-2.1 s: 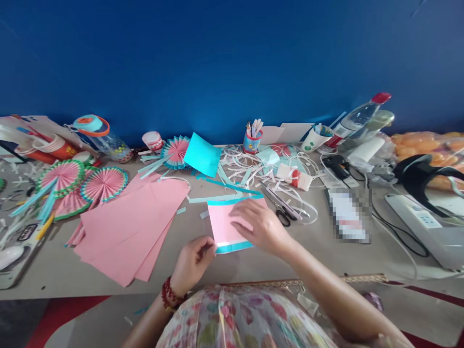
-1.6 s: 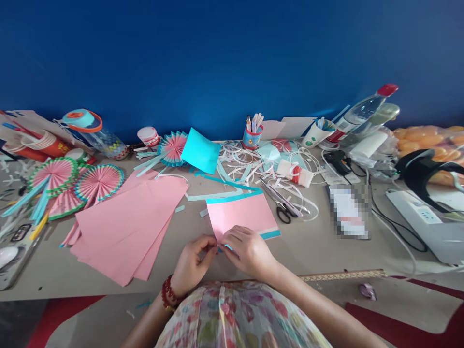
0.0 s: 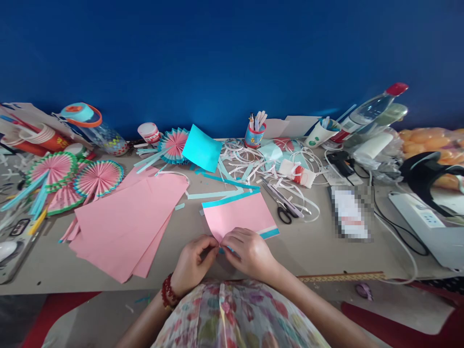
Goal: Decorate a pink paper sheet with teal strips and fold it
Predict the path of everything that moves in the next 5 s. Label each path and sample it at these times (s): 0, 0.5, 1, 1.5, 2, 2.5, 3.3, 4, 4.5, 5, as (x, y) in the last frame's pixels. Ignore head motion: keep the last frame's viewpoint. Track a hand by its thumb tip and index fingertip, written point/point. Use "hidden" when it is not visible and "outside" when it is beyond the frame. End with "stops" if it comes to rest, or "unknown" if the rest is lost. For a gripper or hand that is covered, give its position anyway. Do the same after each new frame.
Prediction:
pink sheet with teal borders: (239, 218) (229, 224) (221, 243) (228, 241) stops
left hand: (216, 248)/(218, 253) (195, 254)/(194, 260) (184, 271)/(181, 281) (178, 272)/(178, 278) (191, 262)/(200, 253) (196, 260)/(203, 257) (197, 213)/(203, 210) (198, 215)/(204, 212) (196, 212)/(200, 206) (202, 213)/(202, 215)
right hand: (226, 247)/(223, 249) (301, 197)/(298, 196) unknown

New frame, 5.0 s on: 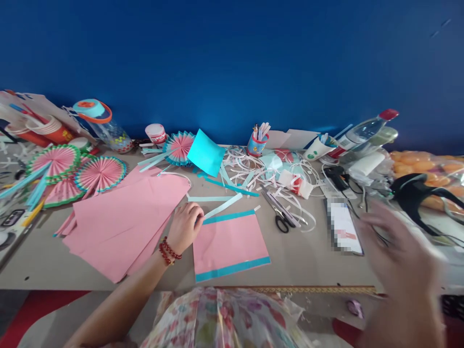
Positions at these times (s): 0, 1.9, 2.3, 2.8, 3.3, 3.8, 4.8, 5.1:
pale blue paper strip: (223, 206) (206, 199) (213, 227) (215, 241) (212, 234) (208, 230) stops
left hand: (202, 216)/(202, 219) (194, 214)/(196, 215) (206, 236)/(210, 238) (197, 242)/(203, 241) (193, 249)/(198, 243) (192, 248)/(195, 239) stops
right hand: (342, 224)/(339, 207) (404, 274)/outside (216, 247)/(206, 217) (222, 239)/(222, 245) (212, 230)/(215, 236) (203, 228)/(210, 233) (202, 221)/(209, 226) (202, 221)/(208, 224)

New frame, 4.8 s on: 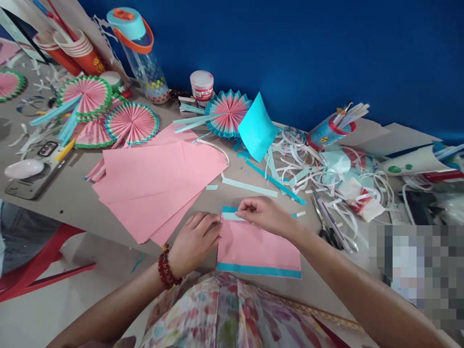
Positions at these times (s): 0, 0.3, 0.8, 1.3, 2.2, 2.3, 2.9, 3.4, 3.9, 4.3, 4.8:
pale blue paper strip: (241, 217) (240, 217) (239, 217) (238, 218) (237, 218) (237, 218) (254, 219) stops
right hand: (238, 211)/(243, 218) (237, 211)/(243, 216) (237, 210)/(245, 218) (238, 210)/(243, 218) (239, 210)/(244, 218) (238, 210)/(244, 218) (270, 219)/(268, 219) (278, 222)/(276, 219) stops

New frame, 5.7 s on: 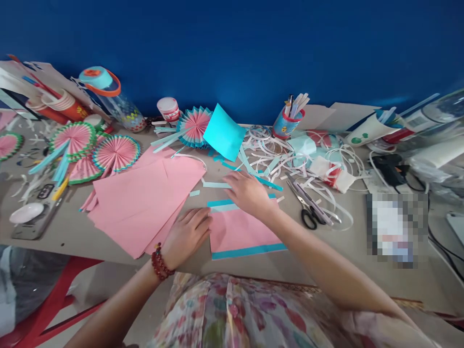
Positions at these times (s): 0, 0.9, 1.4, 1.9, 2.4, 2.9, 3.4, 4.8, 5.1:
pale blue paper strip: (223, 185) (241, 220) (237, 238) (233, 237) (230, 239) (229, 239) (228, 239) (242, 237) (243, 237)
left hand: (209, 228)/(213, 221) (225, 218)/(225, 206) (223, 234)/(221, 236) (198, 242)/(206, 237) (199, 250)/(211, 248) (199, 249)/(210, 247) (198, 251)/(209, 245) (198, 248)/(211, 241) (198, 248)/(211, 240)
right hand: (230, 188)/(225, 183) (260, 218)/(247, 218) (246, 236)/(249, 241) (234, 232)/(240, 237) (229, 234)/(234, 239) (230, 234)/(233, 240) (231, 234)/(233, 239) (262, 232)/(259, 233) (262, 233)/(261, 235)

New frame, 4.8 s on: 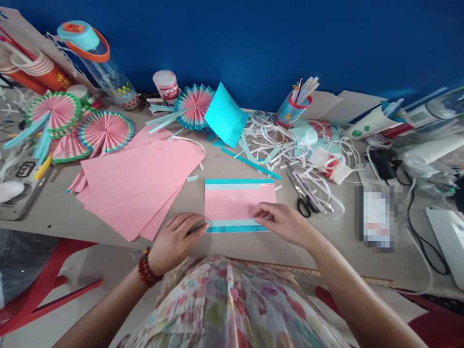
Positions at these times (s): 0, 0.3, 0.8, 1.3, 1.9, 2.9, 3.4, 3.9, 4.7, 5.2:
left hand: (195, 232)/(209, 226) (195, 232)/(209, 225) (194, 233)/(209, 226) (194, 233)/(209, 225) (229, 265)/(235, 227) (207, 268)/(211, 226) (223, 268)/(230, 228) (221, 268)/(230, 229) (206, 235)/(217, 215) (222, 211)/(228, 187)
right hand: (259, 218)/(256, 219) (259, 219)/(258, 221) (260, 219)/(258, 221) (260, 220)/(257, 221) (259, 221)/(255, 219) (256, 245)/(262, 222) (260, 247)/(265, 221) (257, 244)/(269, 218) (289, 222)/(282, 208) (287, 194)/(277, 185)

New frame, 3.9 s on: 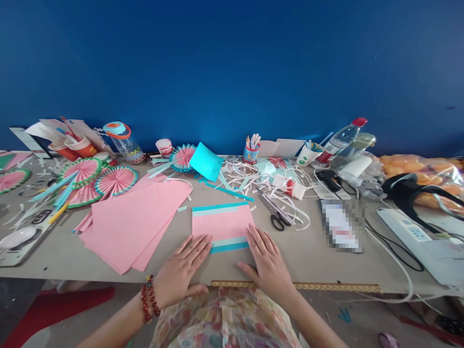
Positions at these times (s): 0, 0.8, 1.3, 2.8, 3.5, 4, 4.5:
short pale blue paper strip: hidden hidden hidden (228, 179) (233, 166) (225, 155) (217, 144)
left hand: (208, 291)/(213, 246) (194, 256)/(201, 233) (207, 234)/(211, 211) (238, 170)/(238, 169) (236, 156)/(235, 152) unknown
right hand: (241, 261)/(245, 231) (262, 232)/(255, 222) (256, 210)/(248, 204) (252, 207)/(245, 207) stops

